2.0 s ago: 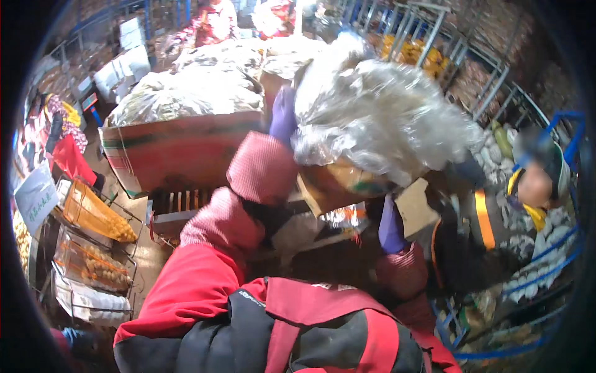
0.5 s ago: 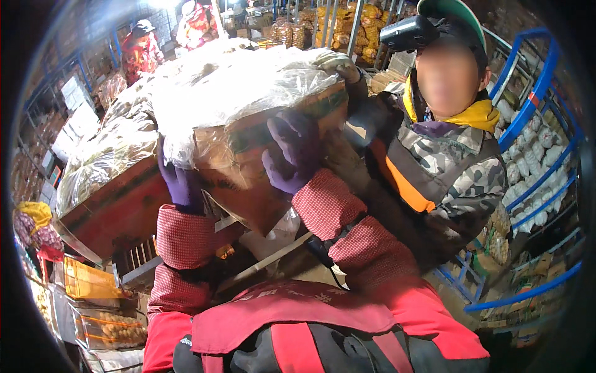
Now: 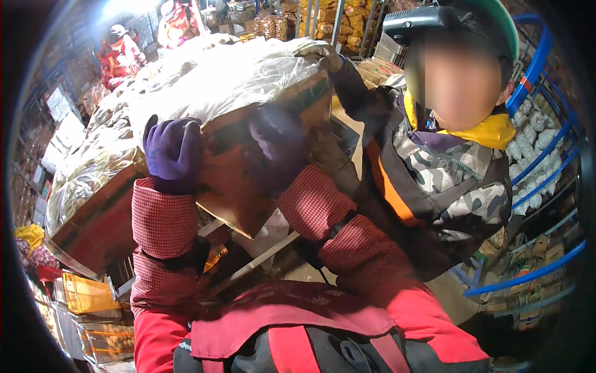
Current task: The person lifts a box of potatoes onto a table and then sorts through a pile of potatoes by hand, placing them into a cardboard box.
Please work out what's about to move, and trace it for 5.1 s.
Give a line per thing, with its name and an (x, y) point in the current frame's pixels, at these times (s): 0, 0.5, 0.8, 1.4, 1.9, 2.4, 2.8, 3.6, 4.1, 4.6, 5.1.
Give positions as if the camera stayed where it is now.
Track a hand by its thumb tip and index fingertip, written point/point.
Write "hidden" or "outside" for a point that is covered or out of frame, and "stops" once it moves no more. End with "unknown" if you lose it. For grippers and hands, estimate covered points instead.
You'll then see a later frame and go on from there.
pineapple-print cardboard box of bagged potatoes: (244, 135) (237, 129) (244, 132) (245, 133) (237, 133) (231, 142) (239, 134) (268, 119) (245, 137) (276, 138) (216, 121)
left hand: (191, 132)/(192, 127) (187, 131)/(186, 126) (191, 131)/(184, 137) (203, 119)/(197, 126) (195, 140)/(193, 114) (207, 341)/(201, 331) (210, 357)/(207, 351) (190, 367)/(191, 363) (119, 310)/(108, 298) (102, 287)/(89, 272) unknown
right hand: (244, 153)/(249, 122) (236, 149)/(241, 122) (243, 156)/(247, 126) (259, 138)/(267, 104) (243, 117)/(247, 114) (231, 113)/(248, 115) (246, 102)/(262, 101) (287, 145)/(302, 134) (268, 168)/(299, 153) (299, 177)/(327, 164) (78, 224)/(85, 190)

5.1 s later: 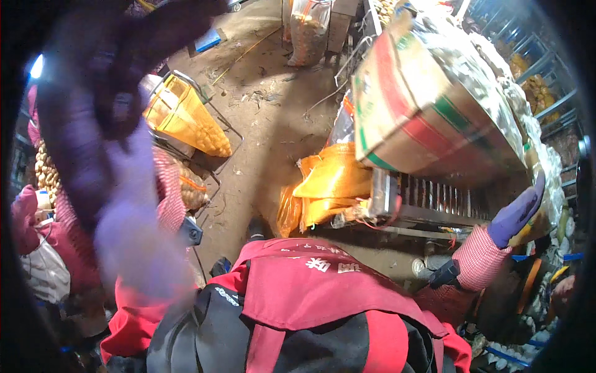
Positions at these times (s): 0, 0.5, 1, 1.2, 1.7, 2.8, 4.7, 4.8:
right hand: (536, 194)/(542, 177) (505, 114)/(498, 112) (476, 123)/(475, 136) (474, 115)/(479, 112) (453, 103)/(469, 89) (347, 20)/(352, 29) (374, 57)/(386, 61) (381, 49)/(394, 50)

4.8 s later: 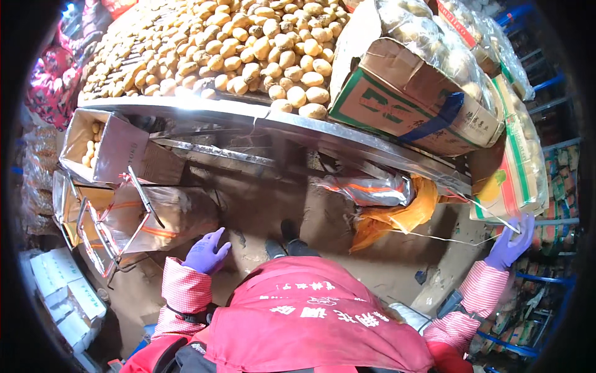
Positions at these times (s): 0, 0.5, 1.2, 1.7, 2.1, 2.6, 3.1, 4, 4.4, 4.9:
left hand: (228, 248)/(221, 229) (204, 232)/(191, 215) (159, 141)/(141, 121) (175, 100)/(164, 75) (173, 103)/(168, 79) (171, 101)/(167, 75) (172, 104)/(168, 80) (171, 92)/(165, 65) (163, 81)/(172, 45) (162, 65)/(162, 44)
right hand: (512, 221)/(519, 215) (370, 229)/(372, 234) (265, 89)/(274, 56) (249, 75)/(270, 34) (226, 33)/outside (193, 28)/(208, 9) (159, 57)/(168, 42) (227, 96)/(247, 49) (194, 69)/(209, 27) (176, 58)/(180, 35)

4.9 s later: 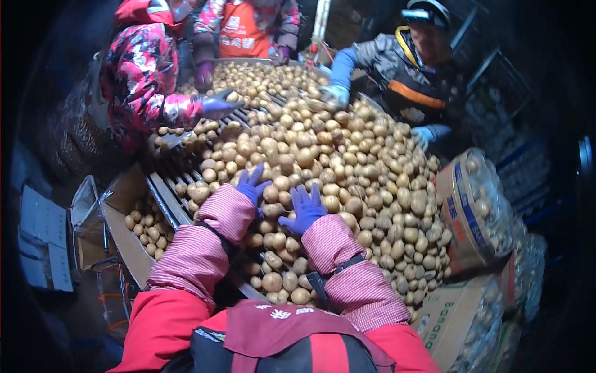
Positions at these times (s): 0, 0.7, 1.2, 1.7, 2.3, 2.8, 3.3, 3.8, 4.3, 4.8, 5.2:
round brownish potato: hidden hidden hidden hidden hidden hidden hidden (395, 242) (294, 247) (293, 243) (280, 224)
left hand: (264, 212)/(273, 182) (233, 246)/(225, 216) (230, 241)/(223, 211) (228, 242)/(221, 212) (235, 257)/(239, 235) (235, 246)/(235, 225) (237, 252)/(236, 230) (241, 238)/(243, 216) (291, 235)/(306, 253) (285, 232)/(304, 263) (286, 240)/(283, 209)
right hand: (284, 222)/(297, 189) (404, 246)/(424, 241) (330, 237)/(352, 213) (334, 307)/(344, 280) (312, 324)/(317, 306) (322, 275)/(328, 257) (404, 226)/(422, 205) (388, 244)/(398, 235) (281, 255)/(302, 244) (284, 251)/(305, 254) (361, 259)/(373, 249)

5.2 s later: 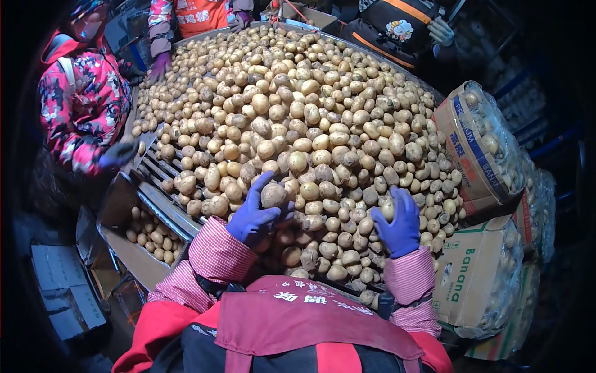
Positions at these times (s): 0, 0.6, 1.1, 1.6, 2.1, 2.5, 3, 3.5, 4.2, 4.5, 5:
round brownish potato: (273, 195) (299, 217) (294, 226) (259, 206) (261, 218) (220, 241) (158, 255) hidden hidden hidden hidden
yellow potato: hidden hidden (361, 165) (256, 179) (270, 196) (228, 219) (149, 240) hidden hidden hidden hidden
yellow potato: hidden hidden hidden (304, 110) (277, 171) (209, 221) (144, 252) hidden hidden hidden hidden
yellow potato: hidden hidden hidden hidden hidden hidden hidden (184, 186) (212, 178) (186, 207) hidden
small tan potato: hidden hidden hidden hidden hidden hidden hidden (191, 208) (195, 225) (196, 232) hidden
left hand: (282, 213)/(273, 177) (300, 200)/(312, 197) (301, 215)/(312, 186) (253, 186)/(265, 170) (267, 226)/(270, 178) (188, 210)/(228, 203) (131, 256)/(141, 240) (180, 204)/(176, 190) (236, 209)/(226, 189) (182, 219)/(190, 189) (221, 247)/(214, 217)
right hand: (371, 214)/(382, 201) (375, 150)/(387, 129) (365, 157)/(357, 151) (312, 132)/(311, 105) (280, 187)/(276, 152) (303, 193)/(297, 169) (305, 186)/(299, 166) (298, 193)/(294, 169) (290, 196)/(291, 170) stops

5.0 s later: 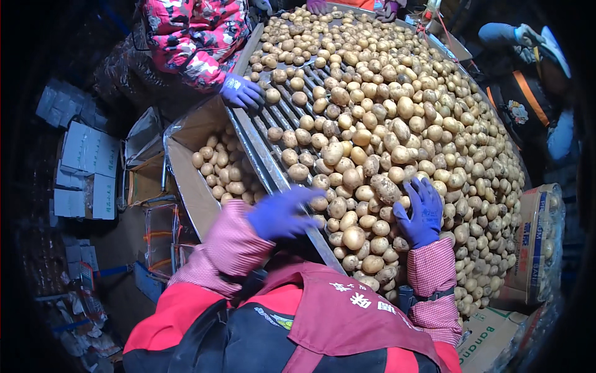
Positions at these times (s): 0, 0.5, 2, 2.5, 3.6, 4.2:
yellow potato: (354, 238) (348, 218) hidden hidden hidden hidden
dirt-spotted potato: hidden hidden (333, 176) hidden (375, 216) (369, 220)
left hand: (313, 226)/(318, 193) (347, 230)/(361, 205) (335, 184)/(343, 162) (330, 141)/(331, 114) (381, 215)/(382, 207) (367, 220)/(372, 208)
right hand: (396, 207)/(407, 184) (395, 208)/(407, 185) (393, 273)/(406, 254) (392, 272)/(405, 253) (368, 230)/(377, 208) (362, 225)/(373, 211)

